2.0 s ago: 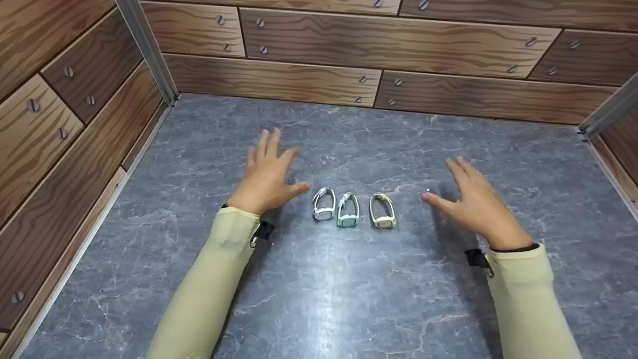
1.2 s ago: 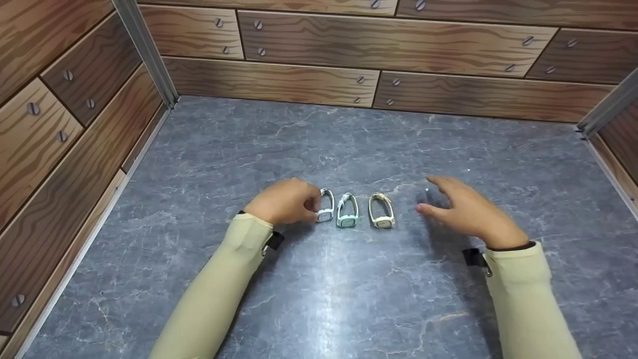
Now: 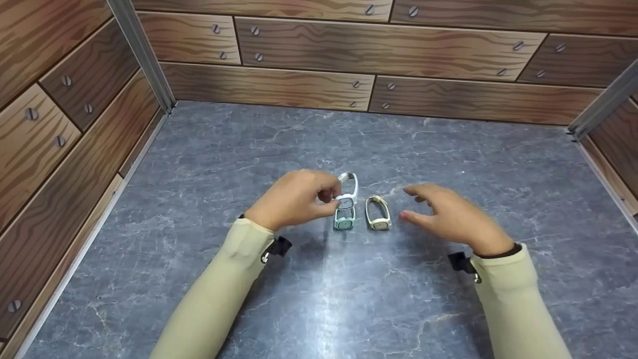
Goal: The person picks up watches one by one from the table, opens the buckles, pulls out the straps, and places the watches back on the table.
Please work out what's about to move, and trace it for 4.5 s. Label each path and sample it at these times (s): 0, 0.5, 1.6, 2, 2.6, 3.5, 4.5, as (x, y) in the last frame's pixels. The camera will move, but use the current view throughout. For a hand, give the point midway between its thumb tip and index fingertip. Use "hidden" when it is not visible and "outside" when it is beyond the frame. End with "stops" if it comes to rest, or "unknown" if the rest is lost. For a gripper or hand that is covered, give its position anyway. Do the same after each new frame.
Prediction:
white wristwatch: (346, 191) (370, 199) (366, 198) (368, 205) stops
left hand: (343, 207) (362, 215) (373, 207) (375, 210) stops
right hand: (408, 205) (387, 190) (383, 200) (388, 209) (385, 211) (384, 214) (382, 215)

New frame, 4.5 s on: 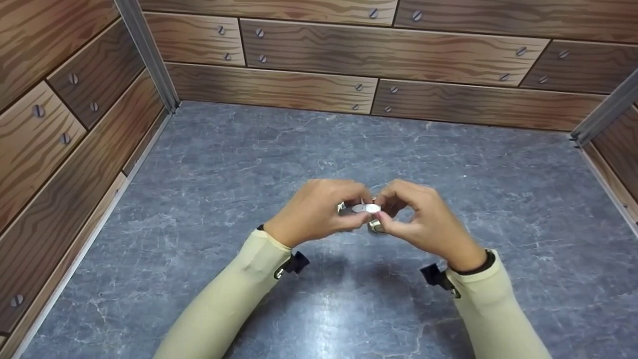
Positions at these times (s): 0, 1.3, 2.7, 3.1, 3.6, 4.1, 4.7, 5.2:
right hand: (383, 217) (384, 207) (386, 210) (380, 212) (385, 209) (387, 206) (388, 203) (381, 211)

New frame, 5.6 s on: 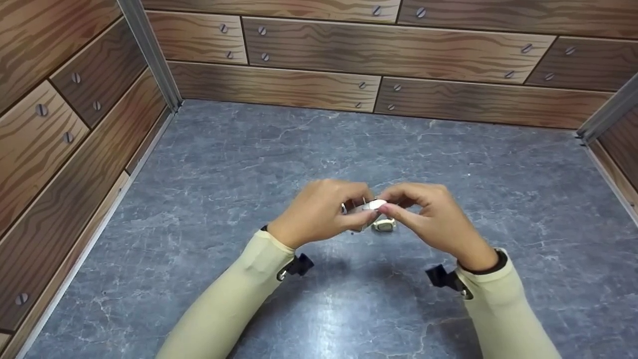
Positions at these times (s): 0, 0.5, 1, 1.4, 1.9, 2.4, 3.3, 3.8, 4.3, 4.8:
right hand: (386, 212) (388, 209) (386, 210) (387, 207) (389, 209) (392, 207) (396, 202) stops

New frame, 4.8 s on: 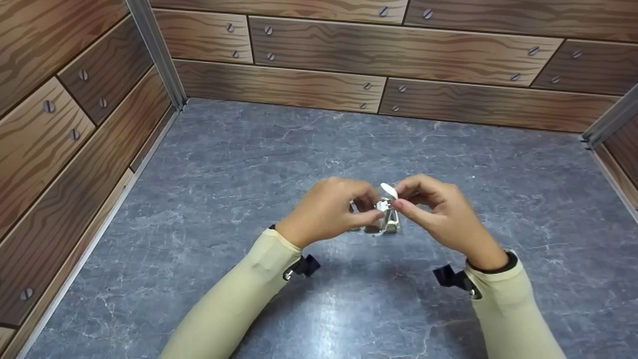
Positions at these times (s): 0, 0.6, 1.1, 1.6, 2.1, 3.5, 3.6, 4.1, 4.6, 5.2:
right hand: (401, 205) (399, 208) (390, 214) (397, 210) (402, 203) (408, 192) (407, 194) (406, 193) (402, 200) (393, 211)

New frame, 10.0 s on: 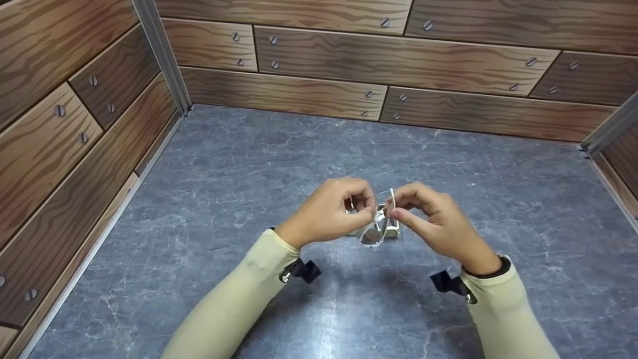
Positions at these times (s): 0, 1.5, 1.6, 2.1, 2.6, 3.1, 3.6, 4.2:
white wristwatch: (379, 222) (382, 218) (382, 218) (381, 213) (376, 211) (370, 203) stops
left hand: (378, 216) (390, 219) (390, 219) (391, 216) (392, 212) (388, 204) (386, 199) (382, 196)
right hand: (398, 212) (403, 208) (401, 208) (403, 207) (395, 202) (389, 192) (385, 210) (383, 212)

